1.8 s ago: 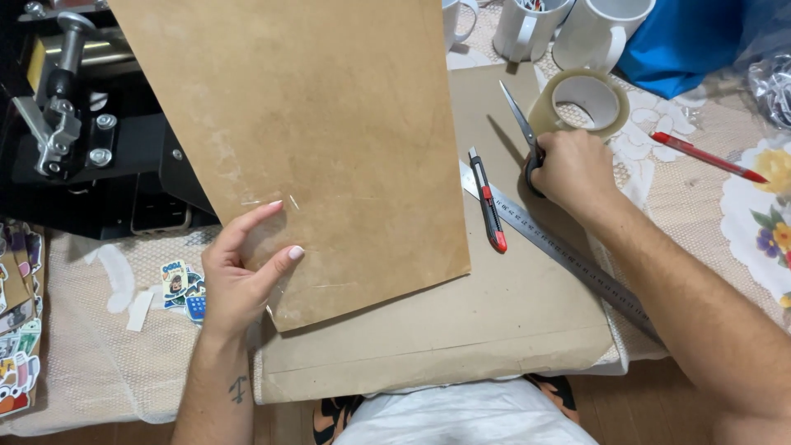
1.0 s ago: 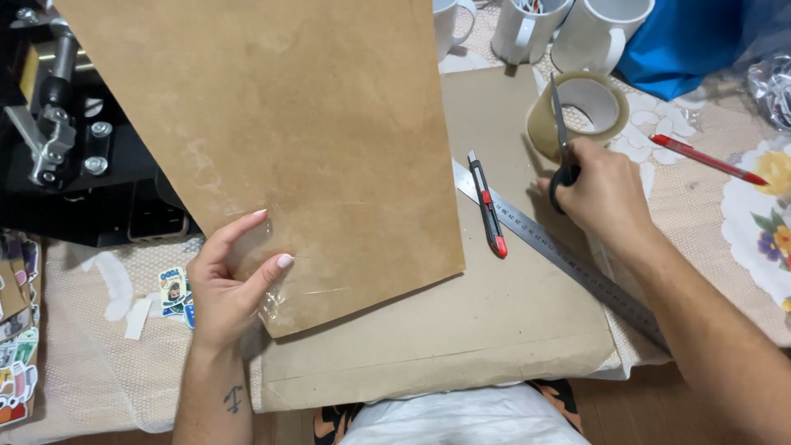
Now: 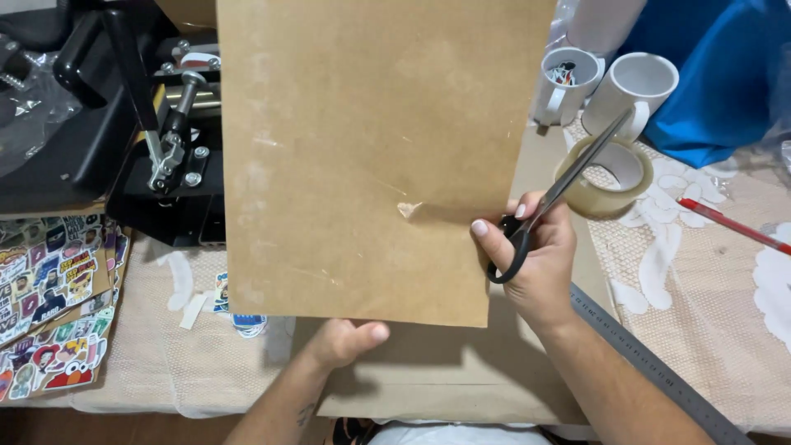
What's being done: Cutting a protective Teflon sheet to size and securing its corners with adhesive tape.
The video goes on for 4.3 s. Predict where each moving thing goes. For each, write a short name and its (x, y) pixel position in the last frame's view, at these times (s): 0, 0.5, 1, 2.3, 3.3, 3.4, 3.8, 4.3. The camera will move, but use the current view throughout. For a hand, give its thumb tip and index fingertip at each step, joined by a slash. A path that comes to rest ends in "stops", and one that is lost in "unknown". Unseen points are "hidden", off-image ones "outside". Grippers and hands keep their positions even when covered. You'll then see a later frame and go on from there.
brown glossy Teflon sheet: (374, 130) (325, 135) (208, 154) (266, 181) (264, 181) stops
black-handled scissors: (544, 206) (549, 205) (467, 297) stops
left hand: (385, 333)/(386, 300) (436, 290)/(448, 322) (388, 256)/(418, 278) (409, 280)/(427, 309) (413, 284)/(435, 311) stops
right hand: (483, 225)/(525, 216) (481, 231)/(520, 221) (436, 333)/(457, 319) (434, 321)/(436, 305) (436, 321)/(443, 315) (437, 319)/(440, 312) (438, 317)/(446, 317) (441, 317)/(435, 309)

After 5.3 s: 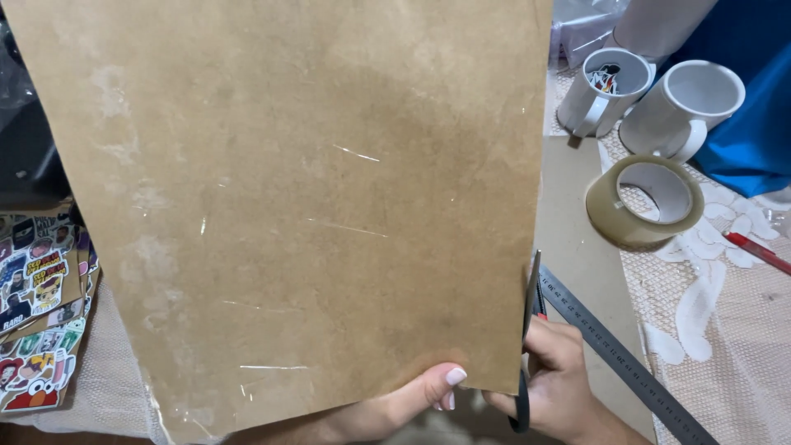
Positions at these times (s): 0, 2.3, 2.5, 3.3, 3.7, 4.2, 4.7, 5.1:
brown glossy Teflon sheet: (309, 185) hidden (330, 176) (428, 197) (424, 190) (366, 170) (350, 184) (357, 190)
black-handled scissors: (526, 340) (534, 331) (537, 332) (511, 278) (503, 283) (511, 302) (527, 299) (534, 299)
right hand: (478, 379)/(495, 357) (468, 381)/(493, 363) (476, 376)/(507, 368) (485, 297)/(509, 309) (473, 309)/(486, 313) (471, 317)/(478, 311) (472, 333)/(484, 314) (477, 332)/(493, 317)

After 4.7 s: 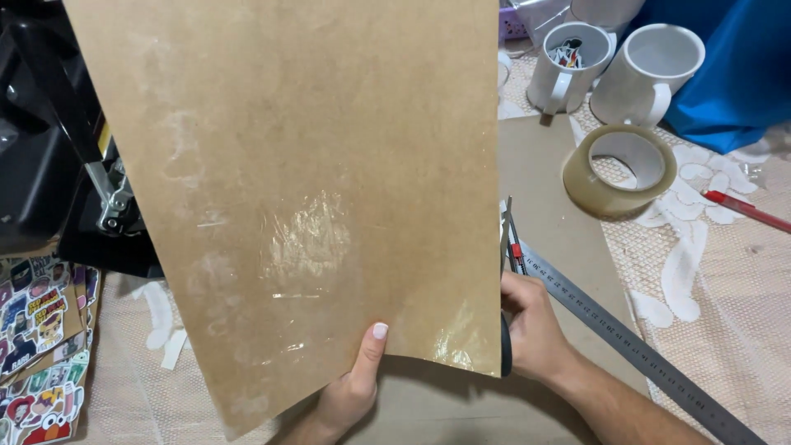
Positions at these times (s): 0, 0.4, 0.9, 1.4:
left hand: (381, 332)/(360, 294) (379, 336)/(365, 298) (379, 339)/(363, 302) (382, 340)/(370, 311)
right hand: (454, 325)/(465, 304) (457, 323)/(472, 306) (458, 321)/(474, 307) (463, 325)/(479, 315)

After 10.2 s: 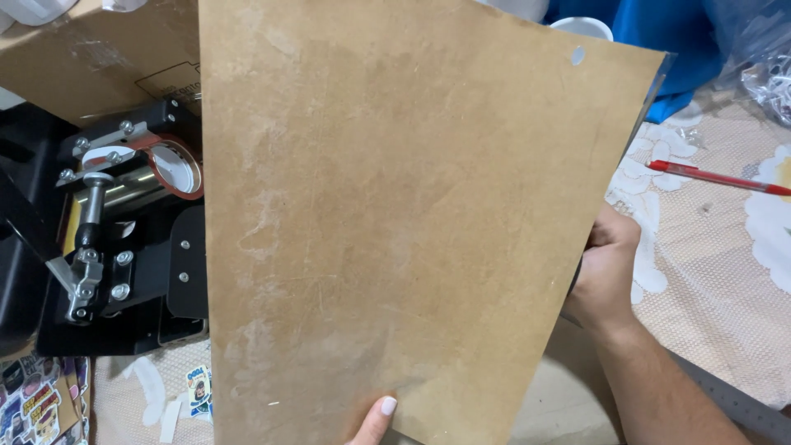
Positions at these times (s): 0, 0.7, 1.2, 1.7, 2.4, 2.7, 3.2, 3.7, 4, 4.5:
black-handled scissors: (611, 192) (620, 186) (620, 191) (607, 187) (464, 312) (458, 325) (489, 288) (510, 246) (517, 243) hidden
right hand: (524, 224)/(546, 224) (534, 222)/(551, 215) (533, 223)/(551, 223) (549, 203)/(573, 221) (465, 314)/(488, 302) (478, 308)/(468, 300) (506, 347)/(477, 301) (532, 273)/(512, 232) (533, 263)/(522, 237) (392, 305)/(382, 257)

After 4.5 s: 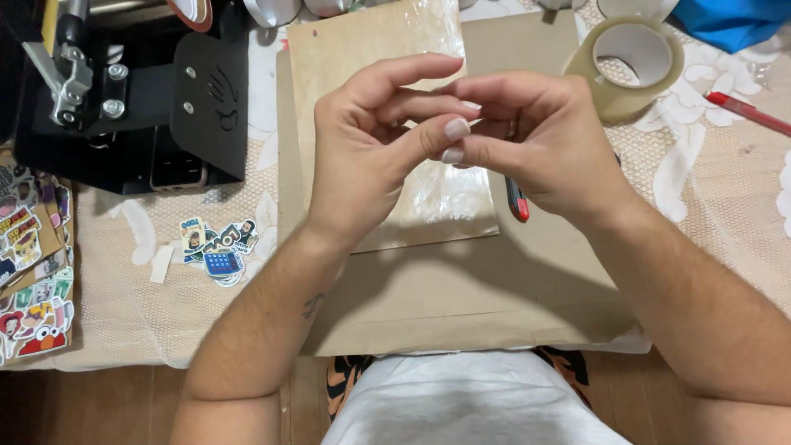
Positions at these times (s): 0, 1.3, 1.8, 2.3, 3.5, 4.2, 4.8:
brown glossy Teflon sheet: (393, 124) (393, 124) (393, 124) (393, 124) (393, 124) (375, 120) (362, 193)
red and black utility knife: (515, 195) (515, 195) (515, 195) (515, 195) (515, 195) (524, 137) (511, 108)
steel ruler: (626, 194) (626, 194) (626, 194) (626, 194) (626, 194) (541, 137) (381, 59)
left hand: (467, 125)/(452, 64) (337, 74)/(438, 32) (563, 291)/(597, 135) (596, 244)/(648, 124) (383, 50)/(369, 10) (311, 4)/(310, 2) (193, 192)/(188, 178)
right hand: (446, 151)/(444, 96) (437, 214)/(404, 123) (736, 39)/outside (788, 59)/outside (545, 215)/(535, 193) (522, 194)/(528, 163) (536, 164)/(550, 170)

